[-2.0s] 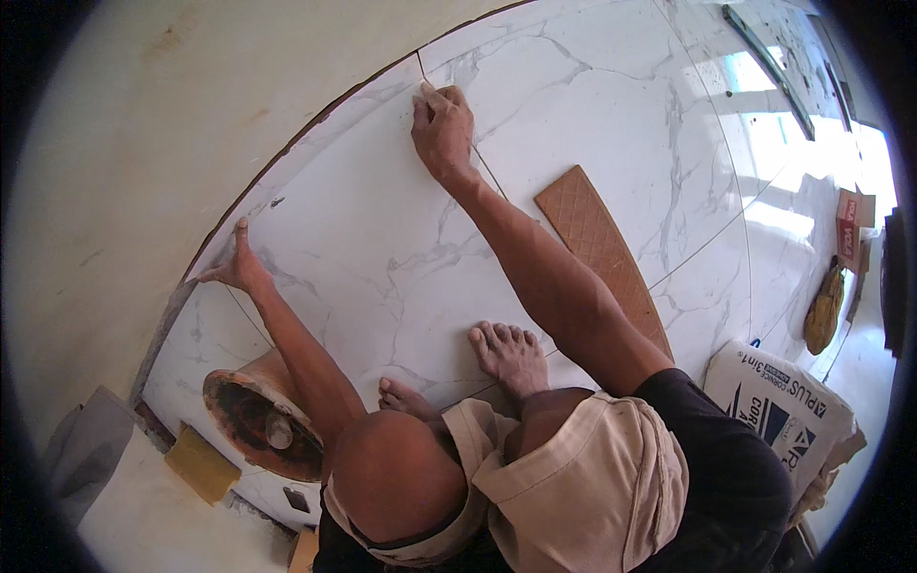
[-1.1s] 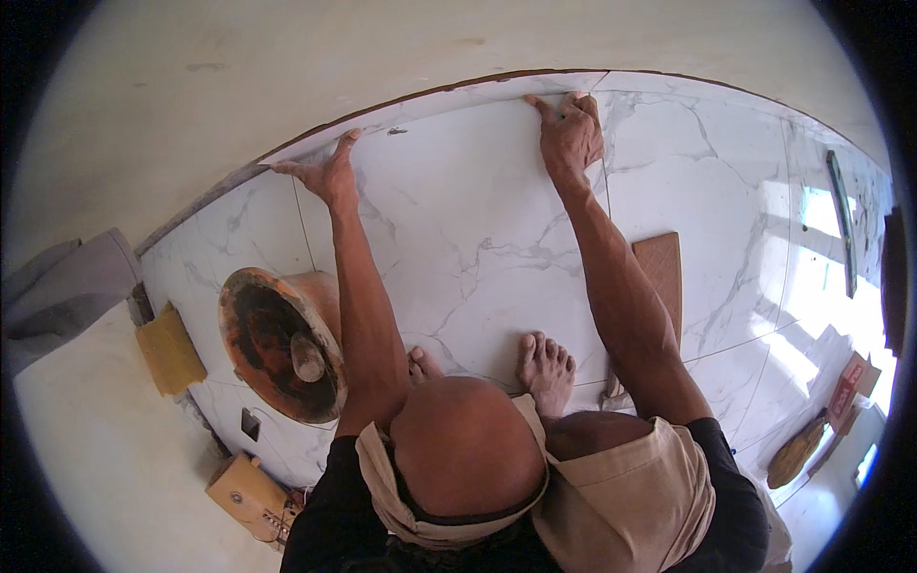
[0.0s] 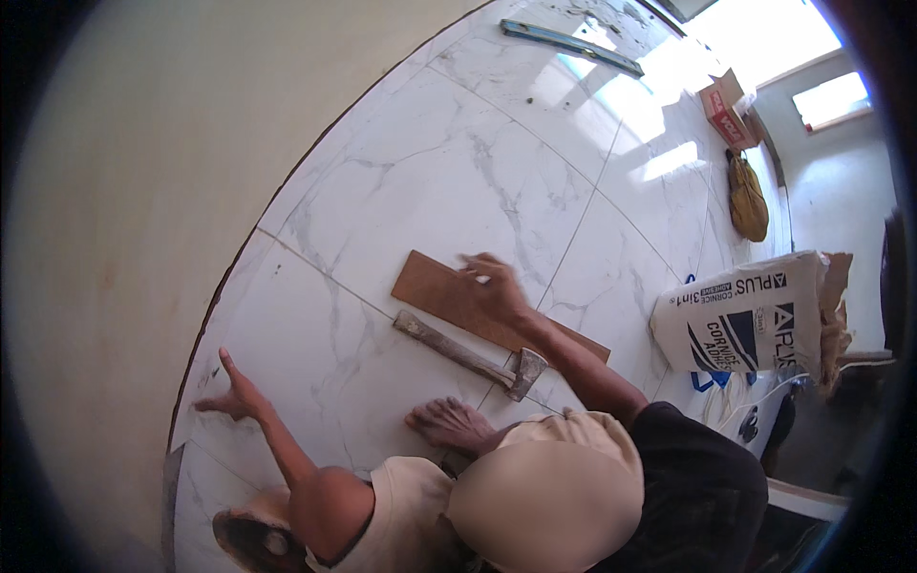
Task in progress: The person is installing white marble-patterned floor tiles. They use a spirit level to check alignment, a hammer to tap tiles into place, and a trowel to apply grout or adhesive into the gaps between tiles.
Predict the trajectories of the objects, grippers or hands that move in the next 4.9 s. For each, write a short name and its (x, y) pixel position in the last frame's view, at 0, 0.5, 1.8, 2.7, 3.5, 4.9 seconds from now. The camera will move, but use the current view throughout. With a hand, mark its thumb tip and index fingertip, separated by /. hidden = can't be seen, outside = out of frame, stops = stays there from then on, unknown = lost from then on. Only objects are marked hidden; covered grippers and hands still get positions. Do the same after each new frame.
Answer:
blue spirit level: (576, 46) (576, 46) (500, 114) (340, 100) (243, 127) (235, 123)
left hand: (222, 354)/(198, 410) (443, 167)/(425, 135) (417, 180)/(402, 170) (233, 351)/(198, 417) (221, 342)/(192, 408) (224, 325)/(189, 397)
right hand: (463, 277)/(459, 267) (516, 104)/(520, 99) (492, 88)/(519, 90) (276, 170)/(325, 112) (219, 210)/(234, 152) (247, 255)/(253, 241)

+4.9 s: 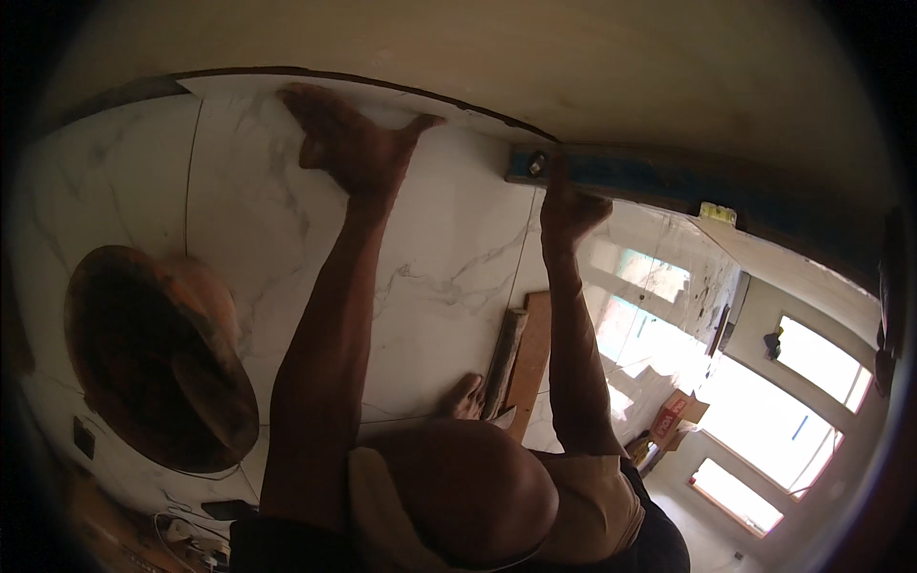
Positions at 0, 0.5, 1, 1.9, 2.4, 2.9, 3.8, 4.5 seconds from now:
blue spirit level: (721, 191) (718, 188) (717, 190) (738, 311) (643, 356) (617, 340) (609, 347) (609, 347)
wooden-handled hammer: (504, 368) (504, 368) (504, 368) (504, 368) (504, 368) (504, 368) (504, 368) (525, 340)
orange mortar bucket: (165, 358) (165, 358) (165, 358) (165, 358) (165, 358) (165, 358) (128, 373) (90, 338)
left hand: (443, 122)/(307, 86) (440, 124)/(307, 84) (439, 124)/(302, 89) (409, 113)/(278, 83) (414, 113)/(277, 85) (389, 110)/(271, 87) (249, 302)/(187, 282) (292, 99)/(173, 91)
right hand: (557, 154)/(568, 156) (556, 151)/(564, 154) (550, 150)/(567, 154) (592, 258)/(593, 258) (604, 353)/(596, 349) (581, 359)/(573, 352) (550, 388)/(562, 389) (501, 384)/(520, 370)

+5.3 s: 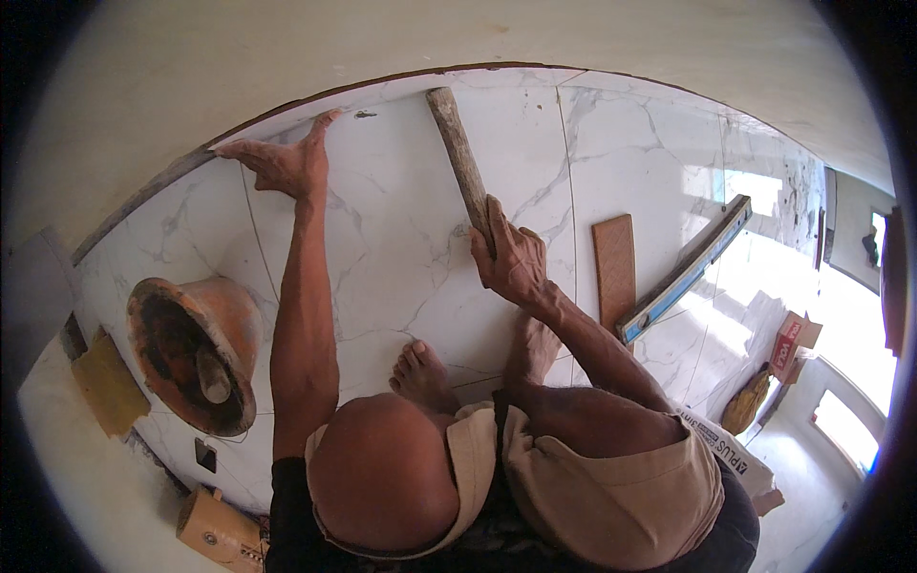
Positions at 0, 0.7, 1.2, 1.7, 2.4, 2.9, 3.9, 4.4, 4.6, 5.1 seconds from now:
wooden-handled hammer: (470, 183) (485, 185) (491, 177) (493, 179) (395, 215) (408, 192) (404, 197) (407, 189) (404, 188) (371, 195)
left hand: (338, 113)/(224, 148) (340, 112)/(226, 147) (339, 114)/(225, 145) (337, 114)/(227, 144) (322, 115)/(232, 141) (321, 116)/(234, 140) (323, 115)/(233, 141) (323, 112)/(233, 139) (326, 112)/(235, 139) (345, 109)/(259, 129)
right hand: (477, 240)/(497, 198) (491, 240)/(509, 203) (494, 236)/(515, 197) (496, 236)/(516, 199) (412, 272)/(421, 227) (411, 255)/(427, 211) (412, 258)/(425, 211) (411, 249)/(425, 204) (412, 248)/(425, 202) (396, 253)/(392, 205)

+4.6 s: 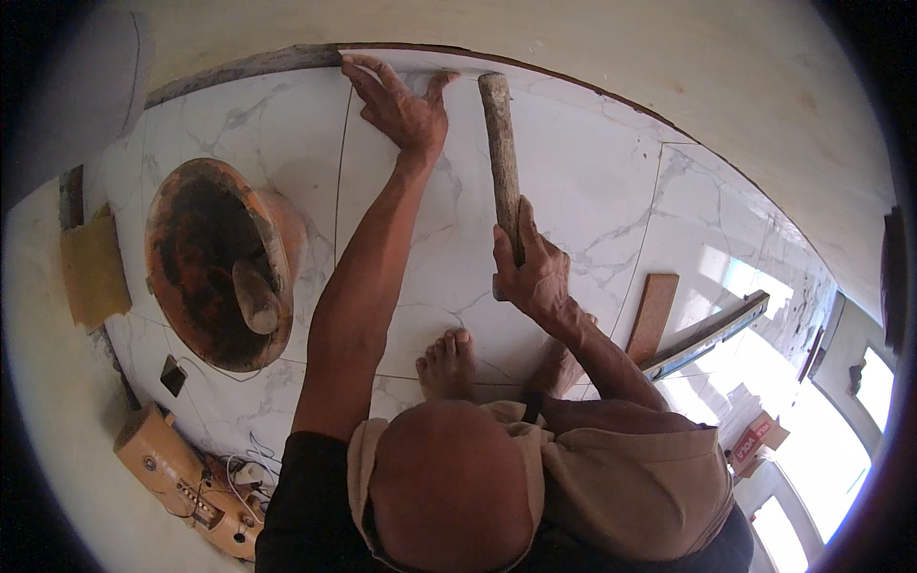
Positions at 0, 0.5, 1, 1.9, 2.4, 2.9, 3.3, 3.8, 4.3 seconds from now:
wooden-handled hammer: (504, 178) (471, 171) (475, 158) (560, 178) (589, 187) (622, 207) (629, 229) (616, 216) (605, 213)
left hand: (455, 75)/(354, 58) (478, 80)/(382, 60) (512, 88)/(423, 67) (487, 80)/(407, 67) (483, 86)/(397, 69) (502, 88)/(396, 67) (473, 73)/(358, 67) (422, 63)/(318, 65) (431, 63)/(323, 65)
right hand: (500, 237)/(526, 199) (488, 236)/(503, 189) (518, 205)/(514, 157) (574, 237)/(586, 197) (593, 236)/(607, 197) (614, 252)/(630, 217) (605, 270)/(621, 236) (589, 255)/(607, 223) (583, 250)/(602, 218)

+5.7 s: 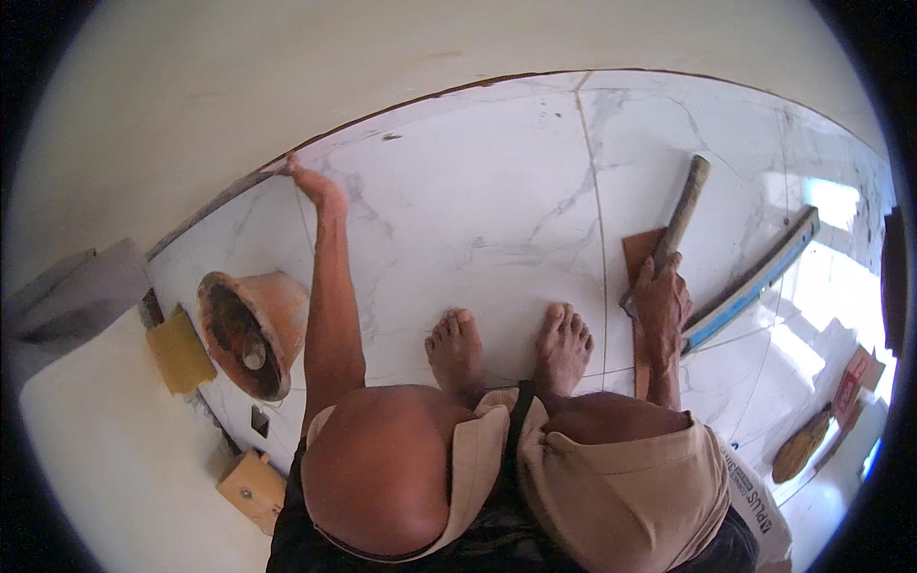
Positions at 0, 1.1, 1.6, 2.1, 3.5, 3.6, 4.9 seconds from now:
blue spirit level: (759, 281) (759, 281) (761, 311) (836, 345) (173, 204) (173, 202) (163, 205)
left hand: (291, 154)/(291, 152) (315, 151)/(303, 153) (372, 150)/(352, 147) (521, 187)/(506, 159) (252, 176)/(221, 196) (250, 176)/(219, 197) (231, 169)/(203, 201)
right hand: (650, 264)/(673, 262) (676, 270)/(686, 277) (605, 305)/(617, 300) (566, 310)/(588, 303) (468, 180)/(482, 178) (471, 182)/(485, 181) (494, 202)/(502, 205)

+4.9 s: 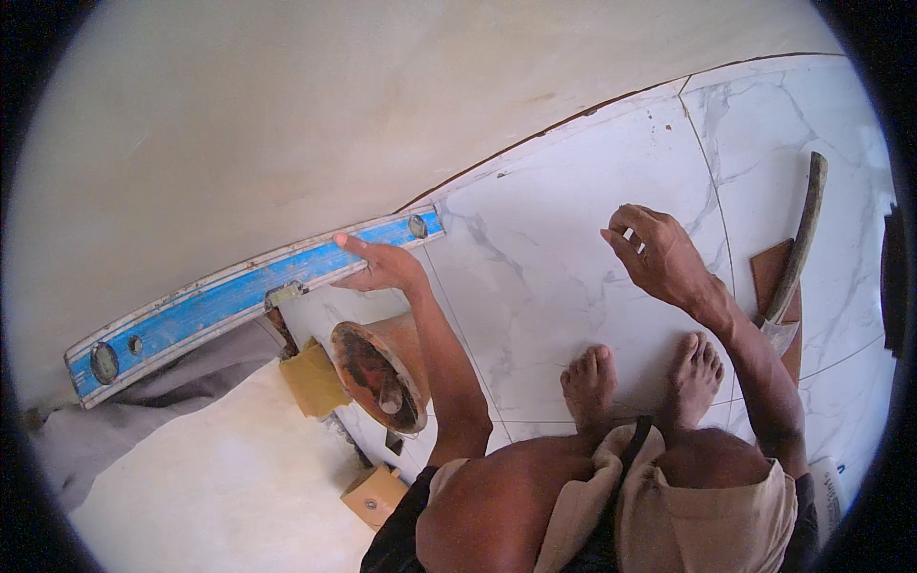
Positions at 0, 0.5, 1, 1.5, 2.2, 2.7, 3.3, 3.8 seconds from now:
blue spirit level: (275, 278) (274, 279) (281, 268) (275, 280) (273, 272) (286, 257) (273, 276) (272, 275)
wooden-handled hammer: (801, 251) (801, 251) (801, 251) (801, 251) (801, 251) (804, 250) (528, 246) (519, 224)
left hand: (338, 234)/(318, 262) (335, 237)/(322, 269) (341, 229)/(326, 261) (336, 235)/(325, 263) (341, 222)/(322, 260) (356, 212)/(340, 250) (339, 221)/(333, 246) (337, 221)/(331, 248)
right hand: (613, 235)/(622, 235) (604, 231)/(613, 231) (576, 148)/(583, 152) (550, 144)/(559, 143) (763, 209)/(792, 200) (785, 286)/(804, 275) (564, 267)/(537, 231) (562, 241)/(529, 208)

